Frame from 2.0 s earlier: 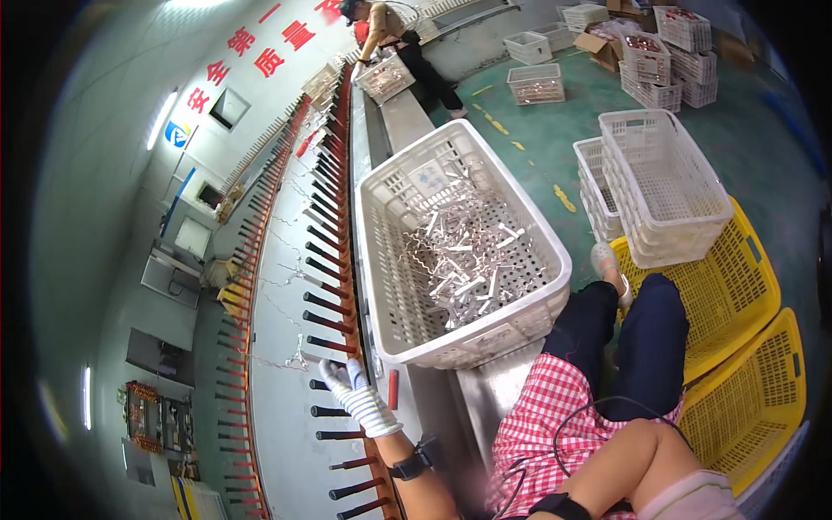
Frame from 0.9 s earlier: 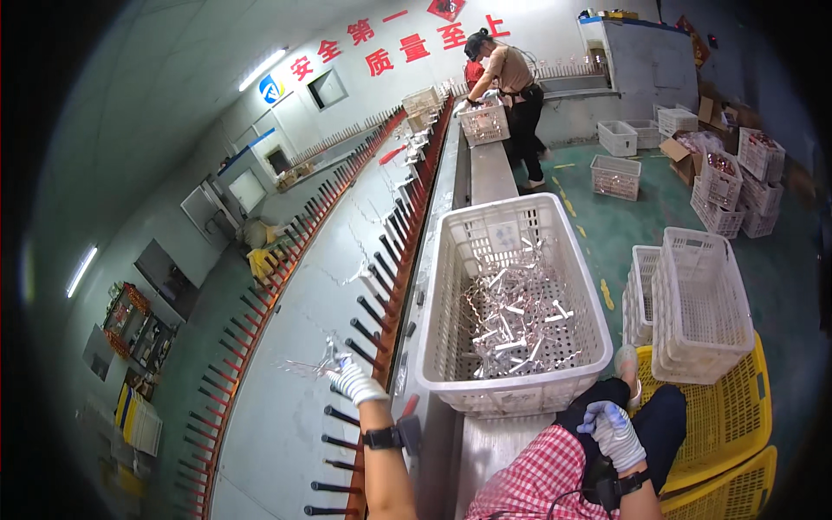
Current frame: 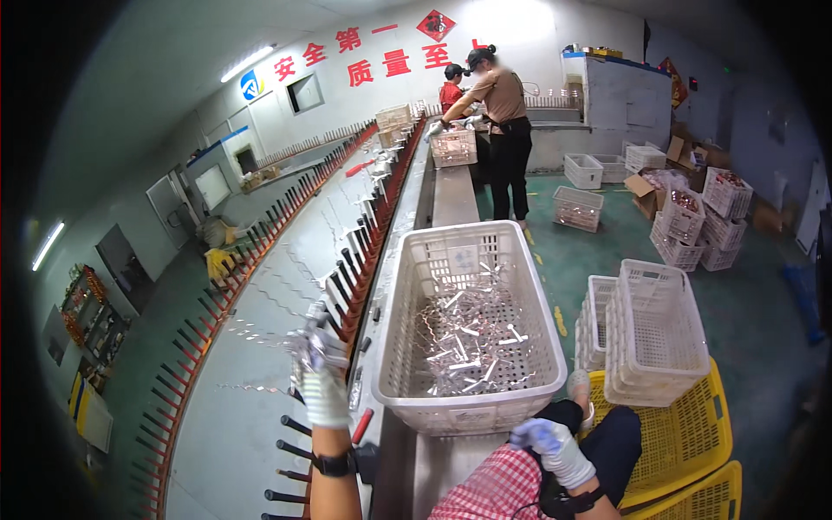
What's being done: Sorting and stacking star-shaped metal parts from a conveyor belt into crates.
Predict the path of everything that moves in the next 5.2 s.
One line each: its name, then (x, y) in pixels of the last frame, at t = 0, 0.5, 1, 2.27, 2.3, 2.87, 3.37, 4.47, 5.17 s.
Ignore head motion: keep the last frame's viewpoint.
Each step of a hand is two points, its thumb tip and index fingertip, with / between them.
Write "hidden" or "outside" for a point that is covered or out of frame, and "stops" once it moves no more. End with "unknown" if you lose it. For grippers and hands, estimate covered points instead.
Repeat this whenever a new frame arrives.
bunch of star-shaped metal parts: (309, 342) (505, 366) hidden hidden hidden hidden hidden hidden hidden
bunch of star-shaped metal parts: hidden (284, 326) (284, 326) (280, 399) (280, 399) (273, 376) (296, 382) hidden hidden
bunch of star-shaped metal parts: hidden hidden hidden hidden hidden hidden hidden (272, 408) (318, 412)
left hand: (307, 361)/(302, 345) (499, 406)/(503, 382) (421, 433)/(419, 416) (288, 397)/(281, 396) (288, 397)/(280, 397) (296, 367)/(291, 366) (315, 383)/(303, 358) (330, 437)/(289, 430) (338, 417)/(312, 412)
right hand: (523, 436)/(508, 431) (509, 373)/(507, 349) (460, 355)/(472, 326) (472, 413)/(495, 396) (472, 413)/(495, 397) (471, 414)/(494, 398) (453, 419)/(451, 389) (463, 393)/(469, 365) (466, 401)/(473, 396)

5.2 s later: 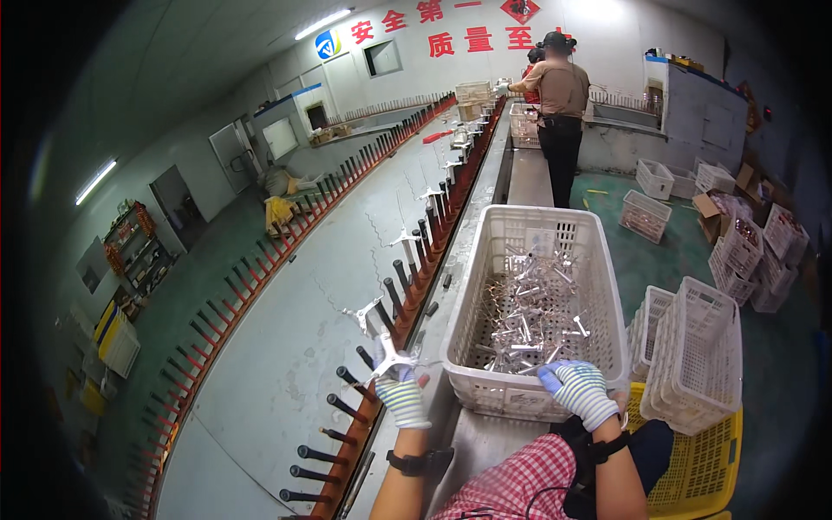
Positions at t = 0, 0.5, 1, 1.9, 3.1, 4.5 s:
bunch of star-shaped metal parts: (391, 359) (337, 353) (340, 332) (588, 336) hidden hidden
bunch of star-shaped metal parts: hidden hidden hidden (349, 327) (340, 373) (307, 382)
left hand: (412, 367)/(386, 357) (356, 347)/(354, 335) (334, 330)/(330, 322) (519, 430)/(530, 408) (355, 363)/(344, 351) (321, 367)/(315, 355)
right hand: (547, 375)/(551, 373) (545, 380)/(551, 379) (520, 398)/(526, 394) (592, 347)/(604, 332) (516, 414)/(530, 401) (509, 423)/(524, 404)

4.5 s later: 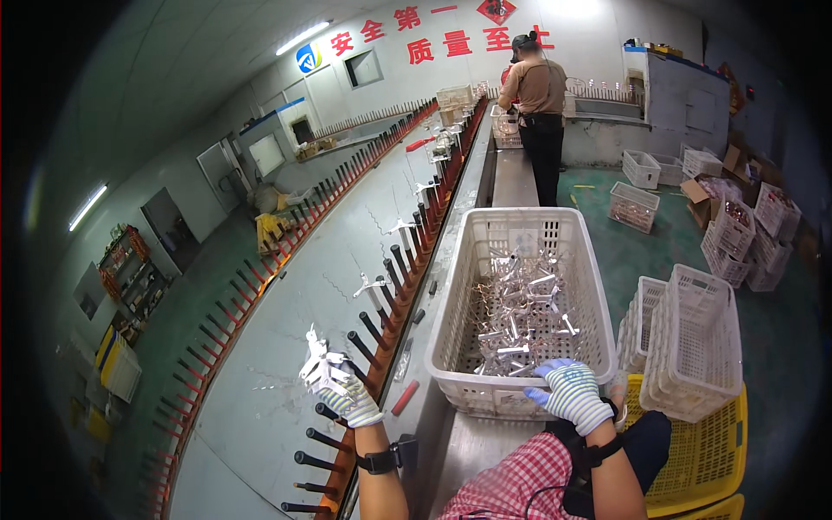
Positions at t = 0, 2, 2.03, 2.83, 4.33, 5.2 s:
bunch of star-shaped metal parts: hidden (323, 377) (323, 377) (324, 373) (345, 352) (444, 438)
left hand: (333, 354)/(326, 343) (365, 422)/(331, 409) (363, 421)/(328, 409) (332, 381)/(328, 376) (354, 347)/(348, 336) (465, 460)/(464, 430)
right hand: (530, 393)/(542, 374) (527, 389)/(534, 383) (527, 391)/(534, 389) (513, 397)/(525, 401) (493, 412)/(508, 416) (465, 456)/(474, 426)

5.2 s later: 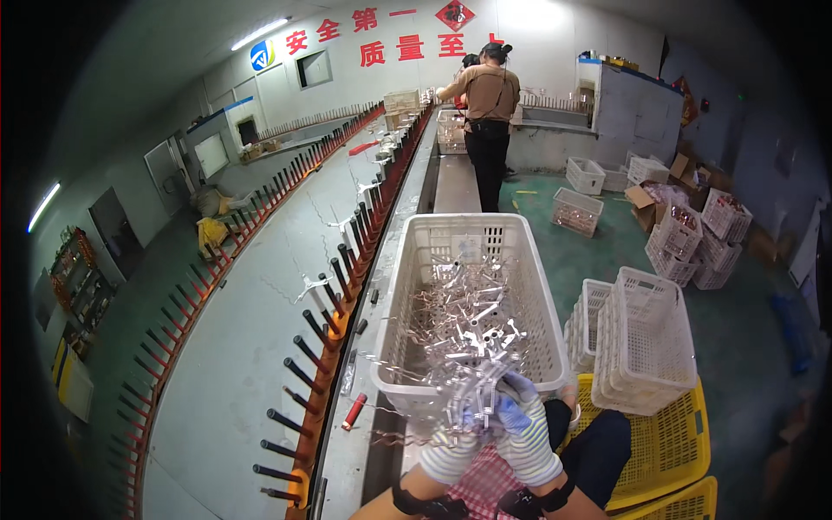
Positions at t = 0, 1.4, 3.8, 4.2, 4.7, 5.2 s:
bunch of star-shaped metal parts: hidden (269, 408) (307, 337) (421, 384) (498, 267) hidden
left hand: (495, 414)/(488, 381) (284, 409)/(271, 404) (316, 328)/(308, 314) (433, 385)/(437, 360) (473, 396)/(480, 371) (325, 414)/(291, 397)
right hand: (504, 402)/(500, 373) (481, 396)/(492, 378) (487, 393)/(500, 376) (458, 408)/(454, 369) (512, 253)/(514, 241) (407, 442)/(391, 429)

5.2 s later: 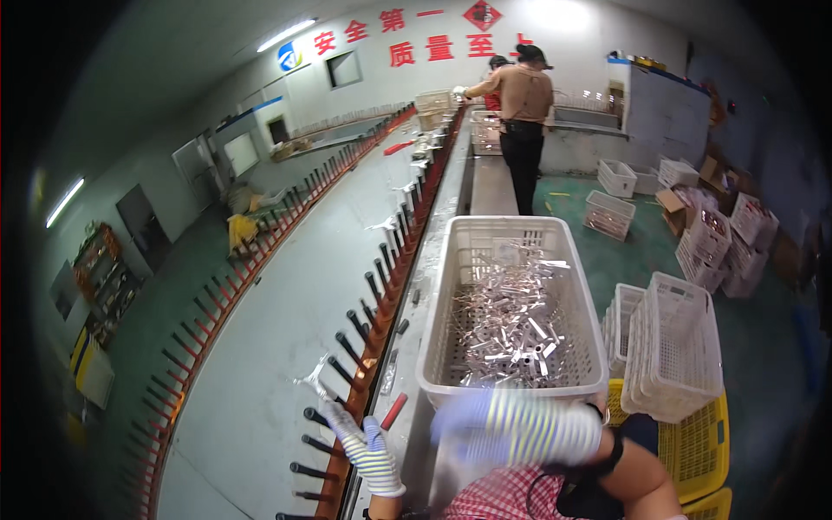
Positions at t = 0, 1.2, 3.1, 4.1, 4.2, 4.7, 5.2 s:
bunch of star-shaped metal parts: hidden hidden (283, 371) (323, 319) (338, 310) (306, 299) hidden
left hand: (366, 423)/(330, 404) (430, 361)/(442, 317) (300, 368)/(298, 355) (336, 310)/(329, 300) (352, 304)/(348, 297) (327, 314)/(326, 298) (459, 344)/(483, 313)
right hand: (468, 456)/(450, 442) outside outside (550, 376)/(551, 364) (555, 361)/(560, 354) (548, 371)/(549, 364) (543, 371)/(543, 365)

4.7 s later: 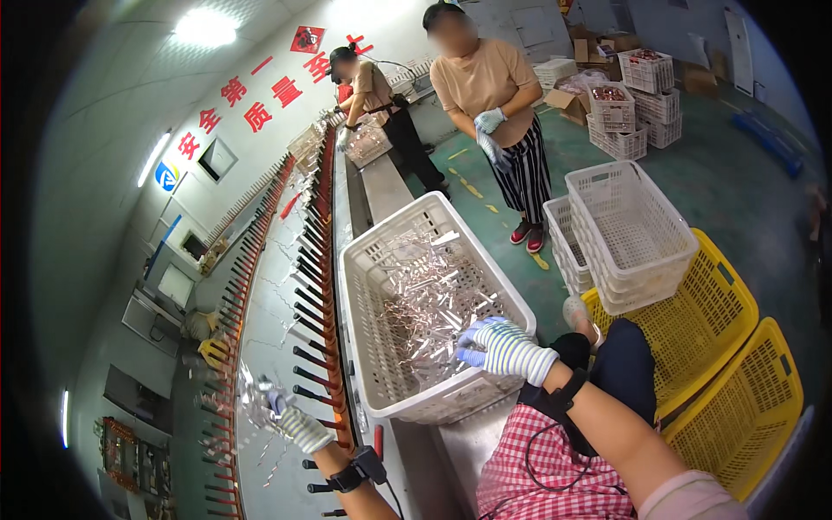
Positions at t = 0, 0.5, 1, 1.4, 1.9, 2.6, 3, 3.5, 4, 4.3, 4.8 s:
bunch of star-shaped metal parts: hidden (281, 373) (286, 414) (272, 388) (273, 394) (283, 387) (256, 302) hidden hidden hidden hidden
bunch of star-shaped metal parts: hidden hidden hidden hidden hidden hidden hidden hidden (289, 414) (273, 441) (289, 392)
left hand: (281, 399)/(274, 387) (376, 373)/(375, 341) (310, 407)/(288, 410) (282, 377)/(276, 374) (279, 385)/(274, 381) (321, 372)/(320, 370) (273, 304)/(254, 290) (381, 362)/(379, 333) (324, 417)/(298, 419) (283, 433)/(278, 428) (299, 393)/(294, 393)
right hand: (464, 356)/(468, 346) (458, 359)/(462, 349) (459, 377)/(473, 361) (461, 377)/(472, 360) (459, 378)/(469, 361) (465, 370)/(477, 355) (459, 375)/(468, 360) (460, 378)/(468, 360) (470, 387)/(479, 360) stops

